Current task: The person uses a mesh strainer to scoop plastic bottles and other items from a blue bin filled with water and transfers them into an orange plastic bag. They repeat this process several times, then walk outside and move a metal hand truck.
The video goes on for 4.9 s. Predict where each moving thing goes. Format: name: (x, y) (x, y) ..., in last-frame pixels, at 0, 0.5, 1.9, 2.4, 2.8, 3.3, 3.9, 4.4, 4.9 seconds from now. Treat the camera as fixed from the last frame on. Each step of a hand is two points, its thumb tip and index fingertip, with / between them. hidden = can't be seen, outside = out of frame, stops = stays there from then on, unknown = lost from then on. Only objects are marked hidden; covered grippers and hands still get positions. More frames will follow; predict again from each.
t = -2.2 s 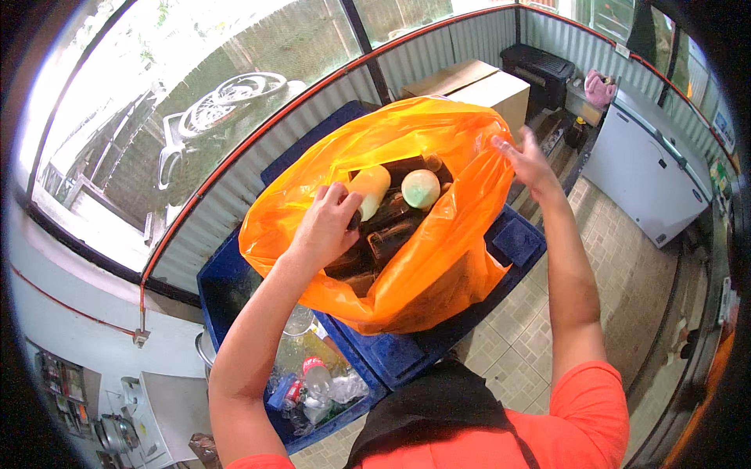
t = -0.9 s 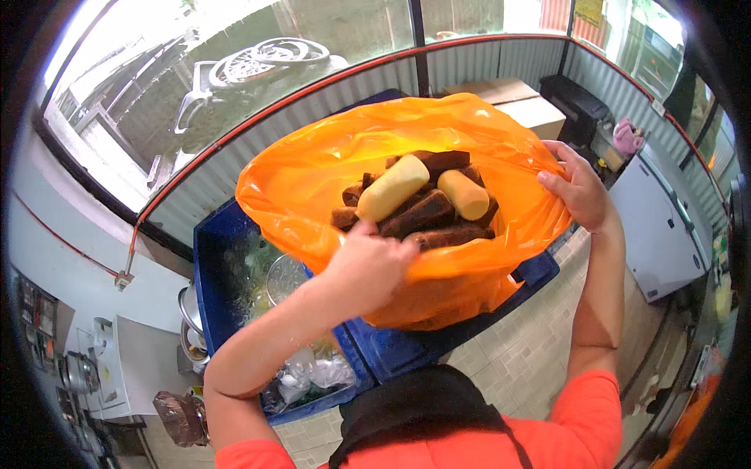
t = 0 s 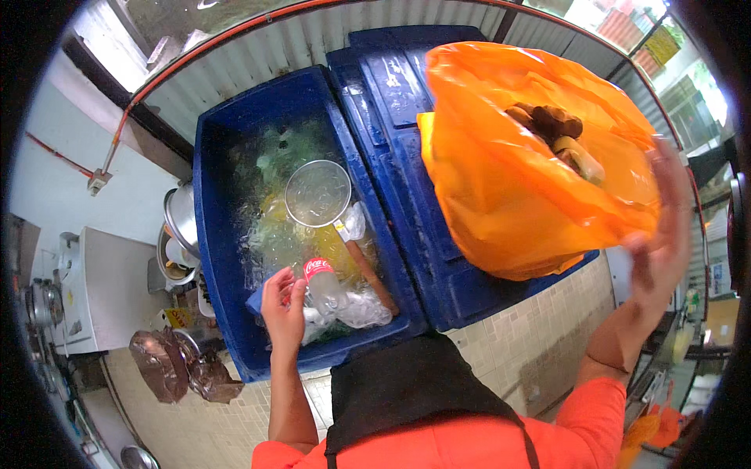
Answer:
mesh strainer with wooden handle: (337, 223) (337, 223) (328, 221) (339, 223) (339, 225) (264, 207) (275, 208) (317, 211) (301, 227)
pale green bottle with black cap: hidden hidden hidden hidden hidden hidden (235, 237) (252, 230) (253, 223)
left hand: (302, 282)/(292, 271) (302, 331)/(297, 324) (215, 240)/(199, 230) (215, 233)/(200, 227) (234, 264)/(221, 252) (229, 275)/(214, 264) (231, 277)/(216, 267) (228, 279)/(211, 268) (231, 267)/(222, 252)
right hand: (631, 237)/(658, 164) (384, 317)/(393, 307) (355, 252)/(356, 246) (372, 282)/(377, 276) (414, 264)/(410, 250) (327, 212)/(326, 206) (321, 192)/(321, 188) (364, 207)/(361, 203) (340, 241)/(340, 233)

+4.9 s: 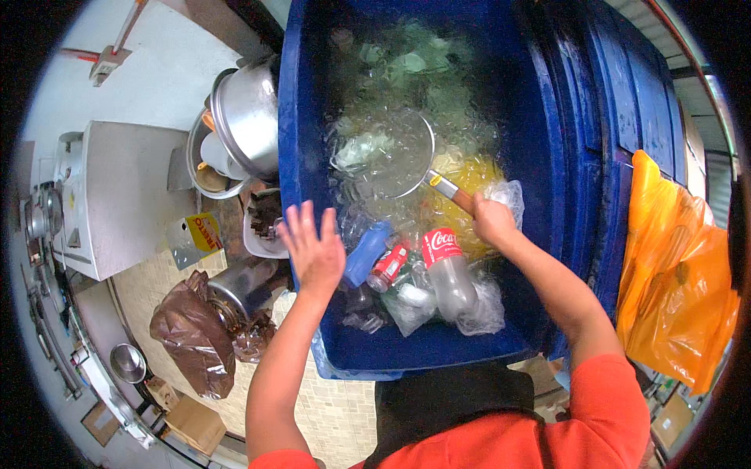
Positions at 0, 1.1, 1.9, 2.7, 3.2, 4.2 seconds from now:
orange plastic bag: (675, 276) (675, 276) (675, 276) (675, 276) (675, 276) (691, 269)
mesh strainer with wooden handle: (431, 178) hidden (585, 363) hidden hidden hidden
pale green bottle with black cap: (361, 151) (376, 177) (636, 281) hidden (713, 306) (713, 306)
left hand: (331, 226)/(322, 203) (346, 131)/(344, 131) (466, 211)/(475, 169) unknown
right hand: (478, 217)/(480, 206) (396, 189)/(397, 169) (623, 326)/(659, 260) unknown

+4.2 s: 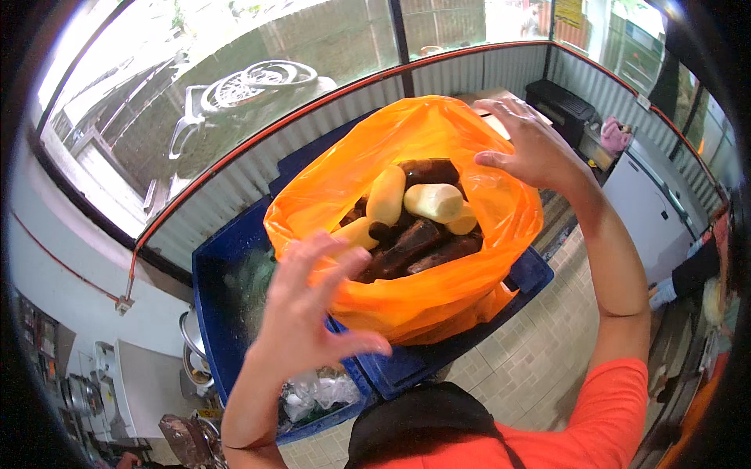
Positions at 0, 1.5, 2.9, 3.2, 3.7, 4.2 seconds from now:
orange plastic bag: (407, 223) (422, 241) stops
mesh strainer with wooden handle: hidden (289, 342) (236, 289) (241, 290) (248, 282) (258, 280)
left hand: (384, 330)/(364, 255) (237, 416)/(235, 419) (235, 364)/(212, 357) stops
right hand: (482, 155)/(489, 101) (347, 366)/(351, 359) (279, 299)/(280, 295) (282, 299)/(283, 295) (276, 279)/(280, 278) (299, 288)/(298, 280)

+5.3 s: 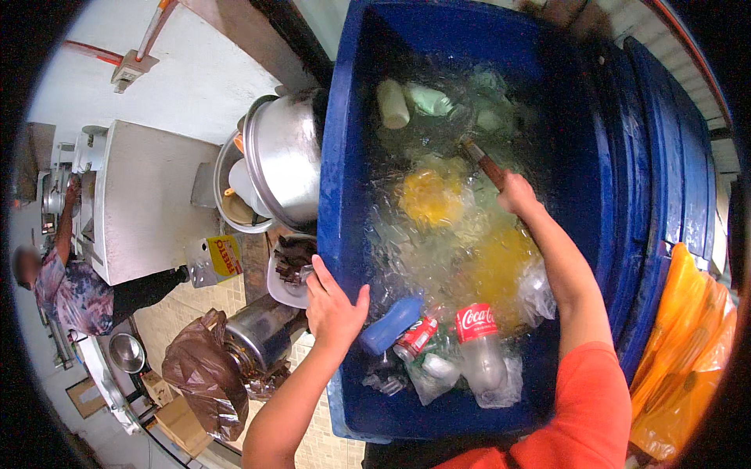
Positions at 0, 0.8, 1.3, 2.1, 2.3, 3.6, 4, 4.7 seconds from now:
orange plastic bag: (683, 358) (683, 358) (683, 358) (683, 358) (683, 358) (683, 358) (704, 340) hidden
mesh strainer with wooden handle: (467, 144) (451, 138) (450, 210) (459, 269) stops
pale green bottle with black cap: (392, 103) (391, 112) (403, 195) (394, 295) (397, 317) hidden hidden hidden
pale green bottle with black cap: (428, 100) (421, 101) (420, 154) (441, 242) (471, 294) hidden hidden hidden
left hand: (364, 288)/(310, 256) (360, 286)/(310, 254) (359, 271)/(311, 243) (404, 306)/(377, 289) (403, 326)/(373, 299) unknown
right hand: (505, 194)/(506, 180) (482, 201)/(487, 188) (485, 286)/(494, 269) (442, 275)/(466, 254) (465, 312)/(492, 284) unknown

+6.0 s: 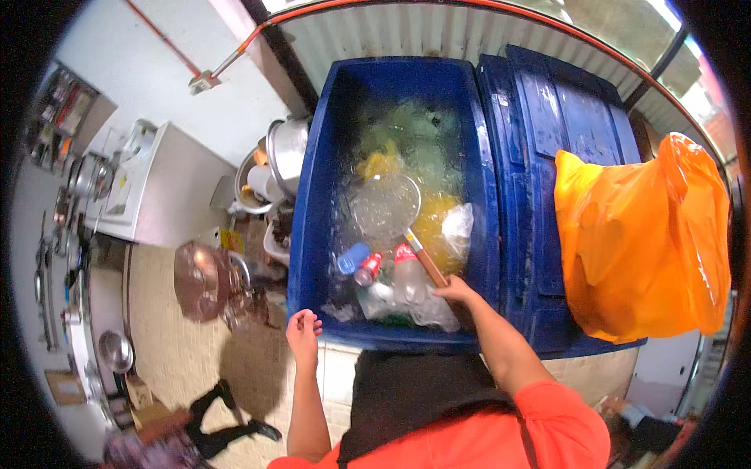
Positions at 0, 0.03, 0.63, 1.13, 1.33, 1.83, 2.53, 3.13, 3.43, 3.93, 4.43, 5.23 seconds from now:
mesh strainer with wooden handle: (410, 237) (410, 236) (438, 198) (453, 136) (443, 148) (426, 132) (439, 155) (417, 159) (407, 145) (403, 148) (404, 201) (404, 231)
pale green bottle with black cap: hidden hidden hidden hidden hidden hidden hidden (384, 104) (373, 105) (375, 103) (362, 138) (367, 195)
pale green bottle with black cap: hidden hidden hidden hidden hidden hidden hidden (419, 118) (410, 110) (393, 116) (393, 158) (386, 195)
pale green bottle with black cap: hidden hidden hidden hidden hidden hidden hidden hidden hidden hidden (382, 146) (377, 185)
left hand: (313, 313)/(313, 312) (302, 303)/(303, 303) (370, 216)/(370, 216) (418, 242)/(421, 247) (431, 190)/(447, 202) (457, 135)/(458, 141) (439, 142)/(441, 150) (433, 173)/(430, 178) (423, 174)/(421, 177) (427, 172)/(420, 176) (436, 239)/(430, 240) (362, 212)/(352, 196)
right hand: (438, 292)/(445, 284) (434, 294)/(442, 288) (462, 288)/(476, 272) (466, 200)/(470, 166) (445, 211)/(460, 190) (484, 159)/(476, 143) (432, 152)/(438, 153) (417, 205)/(427, 205) (408, 214)/(420, 211) (422, 229)/(435, 221) (440, 293)/(451, 283) (403, 246)/(405, 238)

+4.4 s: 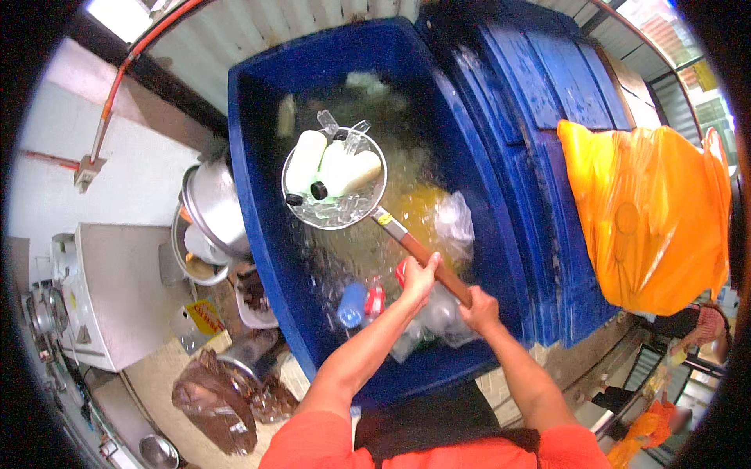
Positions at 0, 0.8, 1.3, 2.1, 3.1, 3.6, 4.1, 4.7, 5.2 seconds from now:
orange plastic bag: (648, 217) (648, 217) (648, 217) (648, 217) (649, 203) (663, 211) (662, 227) stops
mesh strainer with wooden handle: (380, 216) (399, 257) (390, 250) (390, 250) (390, 250) (390, 250) (390, 250) (399, 254) (397, 250)
pale green bottle with black cap: (305, 164) (332, 222) (327, 224) hidden (695, 218) (695, 218) hidden hidden hidden
pale green bottle with black cap: (352, 175) (366, 229) (376, 223) hidden (692, 199) (692, 199) hidden hidden hidden
pale green bottle with black cap: (332, 162) (350, 220) (350, 224) (350, 224) (350, 224) (350, 224) (350, 224) (354, 213) (431, 221)
left hand: (438, 254)/(429, 254) (337, 248)/(318, 233) (331, 239)/(314, 232) unknown
right hand: (460, 306)/(468, 293) (409, 280)/(407, 270) (389, 243)/(390, 226) unknown

